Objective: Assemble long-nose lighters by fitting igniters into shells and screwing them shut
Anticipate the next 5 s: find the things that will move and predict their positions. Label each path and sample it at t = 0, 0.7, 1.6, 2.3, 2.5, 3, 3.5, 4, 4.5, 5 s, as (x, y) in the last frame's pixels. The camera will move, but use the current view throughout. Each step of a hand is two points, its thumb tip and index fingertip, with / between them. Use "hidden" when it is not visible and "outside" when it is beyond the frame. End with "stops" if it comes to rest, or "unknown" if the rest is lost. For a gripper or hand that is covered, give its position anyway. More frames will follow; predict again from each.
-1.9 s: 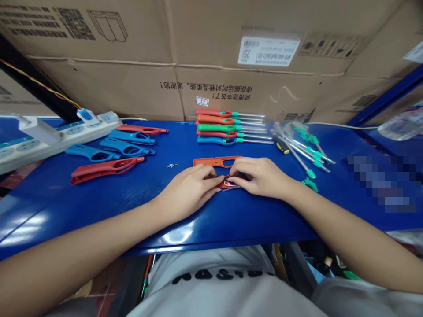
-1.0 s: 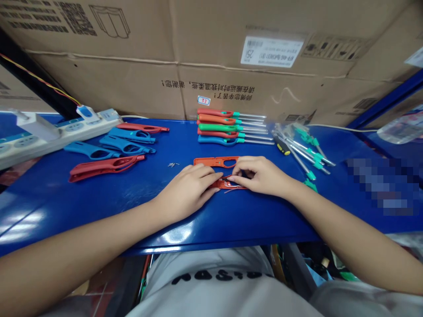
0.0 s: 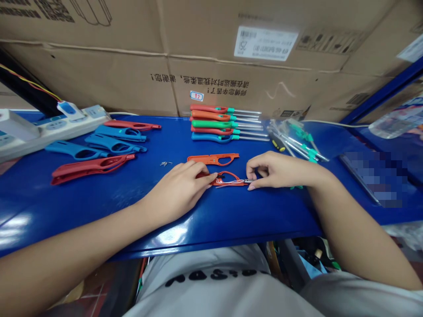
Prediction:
left hand: (211, 185)/(219, 178) (210, 185)/(218, 178) (210, 185)/(218, 178) (211, 185)/(220, 177) (212, 185)/(223, 176) (212, 185)/(223, 178) (210, 186)/(227, 183) (208, 187)/(225, 182) (210, 185)/(223, 181) (211, 186)/(224, 178)
right hand: (248, 189)/(253, 184) (240, 181)/(237, 181) (237, 177)/(234, 179) (236, 176)/(234, 178) (236, 176)/(234, 178) (229, 182)/(233, 181) (230, 180)/(230, 184) (237, 173)/(233, 175) (236, 183)/(231, 184) (245, 180)/(237, 175)

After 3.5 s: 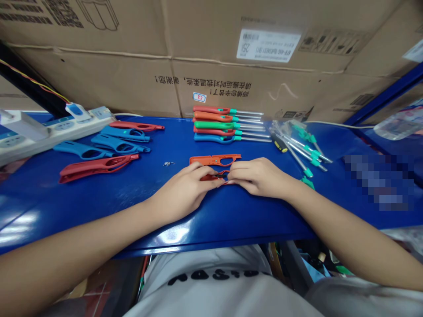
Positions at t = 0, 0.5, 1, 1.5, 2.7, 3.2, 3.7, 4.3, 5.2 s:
right hand: (232, 180)/(231, 184) (239, 173)/(235, 175) (237, 183)/(232, 184) (247, 180)/(239, 175) (251, 180)/(248, 181) (242, 182)/(252, 179) (239, 180)/(252, 180) (242, 184)/(241, 184) (236, 179)/(234, 181)

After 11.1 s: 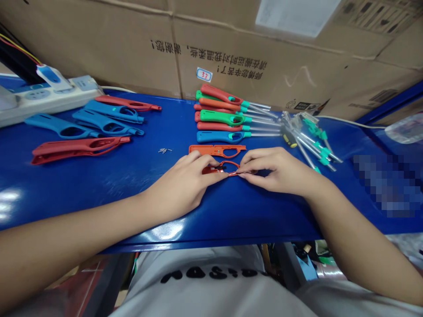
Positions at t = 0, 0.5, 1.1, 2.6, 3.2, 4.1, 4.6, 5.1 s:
left hand: (209, 179)/(231, 175) (209, 183)/(229, 175) (207, 184)/(230, 176) (212, 179)/(221, 176) (209, 178)/(214, 173) (208, 176)/(209, 178) (210, 176)/(213, 178) (210, 175)/(214, 177)
right hand: (244, 175)/(236, 178) (242, 179)/(234, 179) (242, 178)/(237, 182) (240, 181)/(230, 177) (239, 183)/(228, 177) (231, 182)/(216, 169) (242, 167)/(231, 148) (295, 126)/(291, 124)

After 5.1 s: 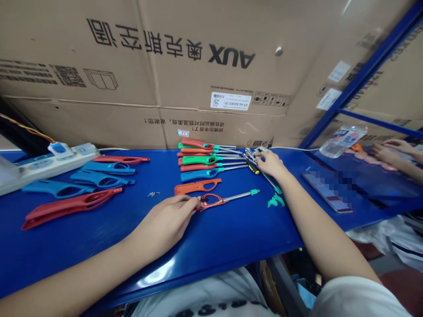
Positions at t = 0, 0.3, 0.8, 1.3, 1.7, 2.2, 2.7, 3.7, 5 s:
green plastic trigger: hidden hidden hidden hidden hidden hidden (263, 149) (238, 186) (210, 199)
bunch of small green plastic parts: (276, 202) (276, 202) (276, 202) (276, 202) (275, 199) hidden hidden hidden (267, 178)
right hand: (255, 158)/(254, 156) (256, 158)/(255, 159) (258, 158)/(258, 156) (270, 179)/(270, 176) (271, 200)/(269, 200) (265, 174)/(263, 174) (260, 152)/(261, 148) (239, 175)/(240, 176) (218, 198)/(218, 202)

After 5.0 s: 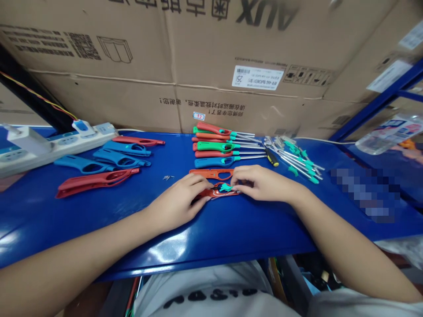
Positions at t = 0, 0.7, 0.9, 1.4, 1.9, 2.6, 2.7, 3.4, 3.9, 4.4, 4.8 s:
green plastic trigger: (225, 188) (218, 192) (218, 191) (217, 192) (218, 192) (219, 192) (220, 192) (220, 191) (221, 191) (222, 193) (219, 190)
left hand: (209, 197)/(216, 192) (207, 200)/(215, 193) (208, 199)/(216, 192) (208, 199)/(214, 191) (208, 199)/(217, 189) (209, 199)/(223, 186) (210, 199)/(223, 186) (210, 198)/(225, 185) (209, 199)/(225, 186) (210, 201)/(228, 188) (202, 202)/(228, 194)
right hand: (234, 188)/(234, 192) (227, 194)/(228, 197) (227, 193)/(228, 196) (227, 194)/(228, 198) (226, 195)/(227, 198) (232, 195)/(233, 189) (233, 195)/(232, 185) (226, 197)/(223, 189) (241, 192)/(242, 194) (236, 193)/(248, 192) (236, 194)/(247, 194)

